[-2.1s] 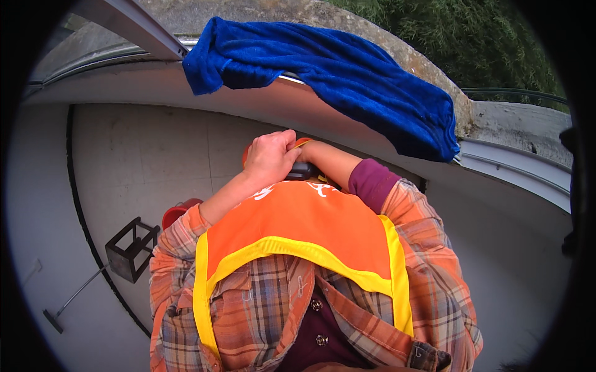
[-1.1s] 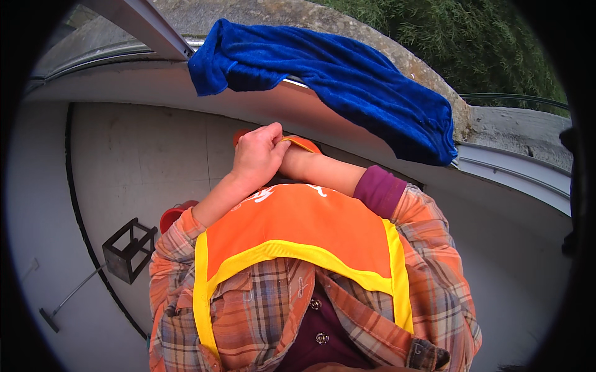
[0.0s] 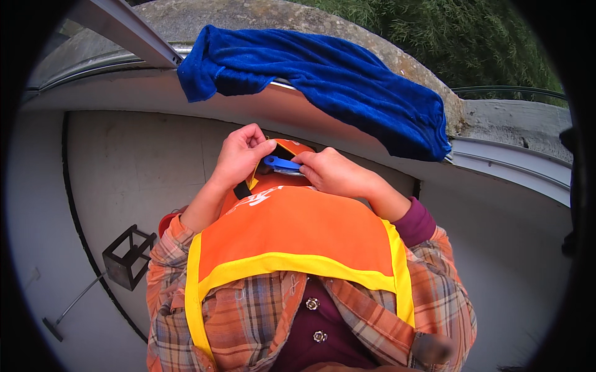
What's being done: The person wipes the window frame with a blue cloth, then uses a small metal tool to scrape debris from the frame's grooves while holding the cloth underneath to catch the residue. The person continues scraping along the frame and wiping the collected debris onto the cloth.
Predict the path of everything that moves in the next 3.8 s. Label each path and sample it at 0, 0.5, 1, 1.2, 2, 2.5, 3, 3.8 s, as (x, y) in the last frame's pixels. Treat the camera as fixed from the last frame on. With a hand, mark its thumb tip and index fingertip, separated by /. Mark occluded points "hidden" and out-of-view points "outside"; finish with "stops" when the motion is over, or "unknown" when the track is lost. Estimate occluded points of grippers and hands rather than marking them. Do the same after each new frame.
blue cloth: (326, 74) (326, 74) (326, 74) (326, 74) (316, 48) (310, 49) (239, 75) (232, 91)
blue plastic scraper: (281, 164) (264, 138) (192, 67) (190, 77) (183, 123) (175, 129) (170, 141) hidden
small metal tool: (291, 172) (306, 161) (335, 110) (320, 118) hidden hidden (208, 58) (192, 68)
left hand: (272, 143)/(265, 148) (269, 137)/(268, 129) (183, 72)/(188, 64) (196, 66)/(201, 61) (185, 119)/(184, 116) (176, 127)/(175, 121) (177, 141)/(168, 133) (187, 104)/(199, 93)
right hand: (303, 172)/(295, 165) (319, 169)/(305, 154) (347, 125)/(329, 108) (343, 130)/(325, 115) (230, 64)/(226, 62) (236, 79)/(233, 76) (244, 61)/(218, 54) (226, 69)/(205, 63)

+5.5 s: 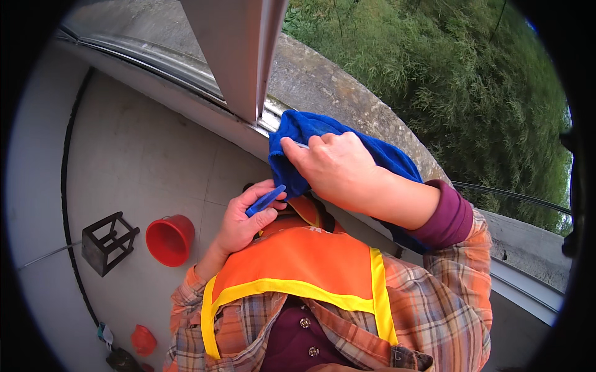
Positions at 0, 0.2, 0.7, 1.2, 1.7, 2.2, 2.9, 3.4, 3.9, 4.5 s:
blue cloth: (359, 139) (360, 140) (356, 141) (368, 156) (386, 166) (388, 164) (397, 185) (388, 182) (382, 175) (381, 170)
blue plastic scraper: (265, 200) (257, 188) (243, 181) (257, 201) (261, 182) (307, 190) (325, 199) (311, 192) (309, 184) (298, 162)
small metal tool: (301, 146) (291, 141) (287, 141) (348, 179) hidden hidden (399, 220) (361, 198) (364, 197) hidden
left hand: (272, 212)/(277, 188) (267, 205)/(272, 176) (252, 193)/(256, 175) (266, 215)/(269, 205) (269, 193)/(262, 178) (306, 174)/(296, 175) (328, 178)/(327, 173) (320, 180)/(326, 166) (319, 177)/(322, 162) (326, 171)/(320, 170)
right hand: (305, 162)/(300, 146) (299, 162)/(290, 144) (290, 159)/(278, 135) (352, 194)/(337, 171) (360, 195)/(350, 182) (333, 183)/(325, 172) (414, 227)/(409, 221) (373, 221)/(369, 208) (376, 221)/(378, 213) (362, 202)/(359, 199)

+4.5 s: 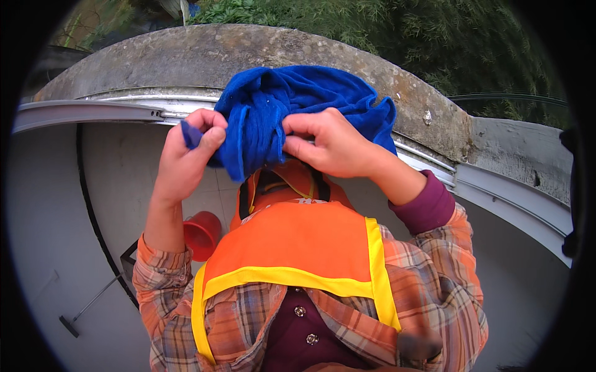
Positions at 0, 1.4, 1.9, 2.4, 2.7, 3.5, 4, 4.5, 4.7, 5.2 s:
blue cloth: (298, 100) (295, 128) (302, 120) (299, 117) (332, 135) (303, 80) (294, 72) (288, 75) (292, 74) (279, 77)
blue plastic scraper: (190, 135) (196, 181) (215, 179) (212, 192) (203, 202) (146, 133) (182, 130) (189, 129) (182, 127) (155, 111)
small metal tool: hidden (297, 176) (283, 198) (343, 134) (509, 150) (485, 143) (286, 117) (288, 113) (291, 112) (248, 121)
left hand: (223, 130)/(223, 132) (205, 170)/(206, 169) (209, 170)/(210, 170) (216, 197)/(220, 192) (200, 198)/(206, 189) (140, 121)/(148, 112) (167, 133)/(182, 119) (170, 132)/(179, 121) (169, 128)/(180, 114) (167, 124)/(155, 120)
right hand: (286, 147)/(285, 144) (295, 190)/(301, 186) (290, 207)/(296, 202) (348, 145)/(355, 141) (494, 146)/(487, 139) (475, 150)/(472, 147) (313, 132)/(298, 107) (305, 123)/(303, 115) (305, 130)/(306, 128) (278, 122)/(260, 114)

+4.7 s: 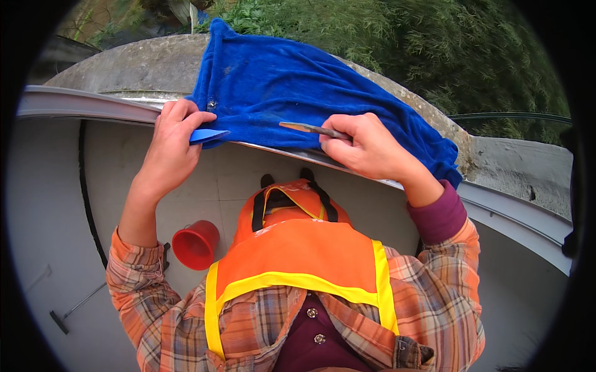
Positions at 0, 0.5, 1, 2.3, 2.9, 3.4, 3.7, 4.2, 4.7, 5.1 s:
blue cloth: (317, 95) (307, 97) (310, 100) (318, 105) (315, 107) (314, 95) (307, 110) (306, 109) (301, 103) (309, 84)
blue plastic scraper: (207, 135) (186, 117) hidden (213, 128) (226, 127) (225, 137) (225, 143) (224, 153) (200, 112) (207, 124)
small metal tool: (314, 129) (277, 136) (300, 148) (325, 156) (298, 145) (276, 136) (273, 156) (285, 115) (299, 67) (305, 112)
left hand: (194, 134)/(207, 122) (199, 131)/(184, 125) (193, 130)/(194, 124) (209, 133)/(207, 122) (226, 133)/(224, 123) (226, 129)/(222, 121) (208, 156)/(209, 145) (228, 157)/(225, 148) (203, 117)/(202, 109) (197, 128)/(196, 120)
right hand: (326, 147)/(326, 145) (305, 139)/(288, 130) (320, 151)/(307, 143) (352, 173)/(350, 165) (291, 154)/(285, 145) (288, 138)/(283, 135) (296, 166)/(292, 160) (302, 168)/(293, 161) (318, 89)/(308, 77) (322, 116)/(318, 99)

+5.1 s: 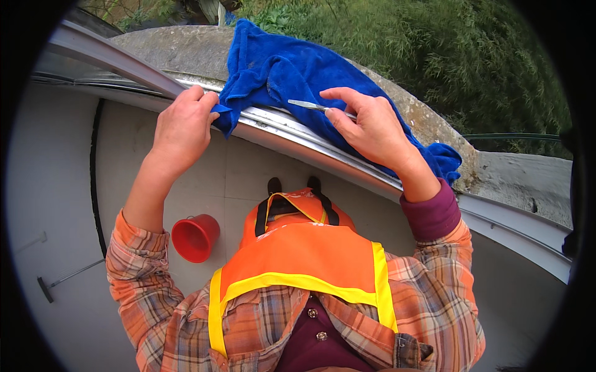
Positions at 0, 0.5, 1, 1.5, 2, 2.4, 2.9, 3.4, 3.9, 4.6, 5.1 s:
blue cloth: (321, 82) (325, 86) (327, 94) (320, 94) (323, 99) (316, 96) (321, 96) (311, 102) (307, 87) (311, 86) (300, 95)
blue plastic scraper: (221, 109) hidden hidden hidden hidden hidden (226, 116) (211, 139) (206, 141) (166, 88) (151, 82)
small metal tool: (315, 107) (307, 126) (313, 131) (300, 139) (271, 128) (269, 130) (275, 130) (269, 144) (293, 103) (295, 117) (275, 120)
left hand: (211, 111)/(211, 103) (230, 119)/(231, 112) (231, 121)/(232, 114) (233, 122)/(229, 116) (231, 126)/(236, 118) (238, 123)/(235, 117) (230, 117)/(223, 120) (217, 139)/(214, 134) (199, 135)/(211, 142) (181, 92)/(183, 88) (165, 86)/(170, 77)
right hand: (331, 112)/(328, 96) (322, 135)/(316, 124) (334, 139)/(331, 134) (322, 153)/(318, 145) (295, 154)/(292, 142) (290, 155)/(280, 133) (293, 142)/(286, 132) (296, 157)/(288, 147) (307, 108)/(295, 107) (313, 128)/(296, 130) (287, 149)/(286, 124)

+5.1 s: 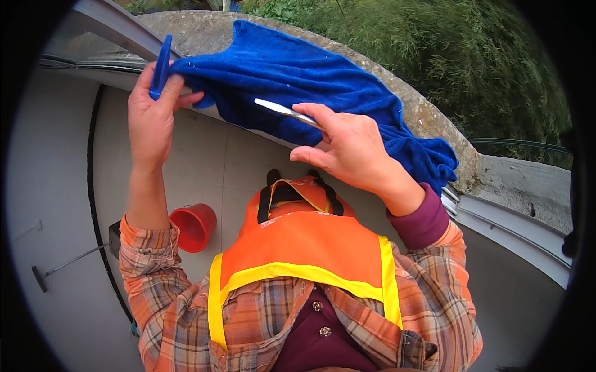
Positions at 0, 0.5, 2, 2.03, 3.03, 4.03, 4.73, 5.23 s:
blue cloth: (317, 88) (333, 62) (333, 101) (333, 101) (328, 94) (347, 107) stops
blue plastic scraper: (161, 67) (210, 40) hidden hidden hidden hidden hidden hidden
small metal tool: (289, 113) (432, 84) (276, 125) (274, 124) (319, 136) (302, 132) (370, 147) (374, 159)
left hand: (176, 72)/(181, 62) (207, 45)/(214, 29) (247, 112)/(239, 106) (248, 112)/(240, 106) (257, 106)/(248, 106) (275, 112)/(268, 109) (234, 99)/(228, 98) (235, 100)/(229, 96)
right hand: (300, 142)/(301, 117) (413, 103)/(413, 98) (303, 149)/(285, 125) (300, 148)/(281, 124) (345, 144)/(332, 136) (323, 145)/(313, 136) (398, 161)/(390, 156) (406, 176)/(401, 173)

